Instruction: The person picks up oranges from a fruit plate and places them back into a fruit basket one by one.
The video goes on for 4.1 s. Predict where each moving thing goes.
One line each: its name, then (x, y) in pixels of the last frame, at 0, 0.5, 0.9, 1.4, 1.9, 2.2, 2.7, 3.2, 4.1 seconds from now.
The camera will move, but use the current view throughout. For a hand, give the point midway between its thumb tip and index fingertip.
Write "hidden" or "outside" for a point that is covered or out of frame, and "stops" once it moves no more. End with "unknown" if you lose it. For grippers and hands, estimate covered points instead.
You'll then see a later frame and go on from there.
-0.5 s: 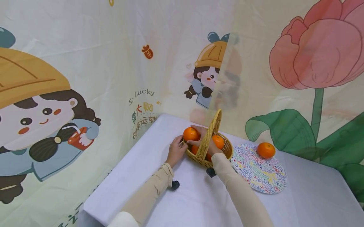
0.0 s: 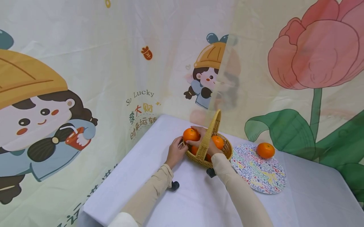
orange: hidden (194, 135) (203, 135) (209, 137) stops

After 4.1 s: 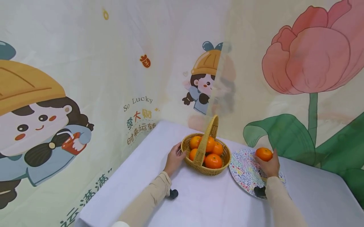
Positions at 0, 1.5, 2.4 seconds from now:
orange: (264, 155) (236, 148) (225, 151)
right hand: (266, 153) (236, 146) (224, 149)

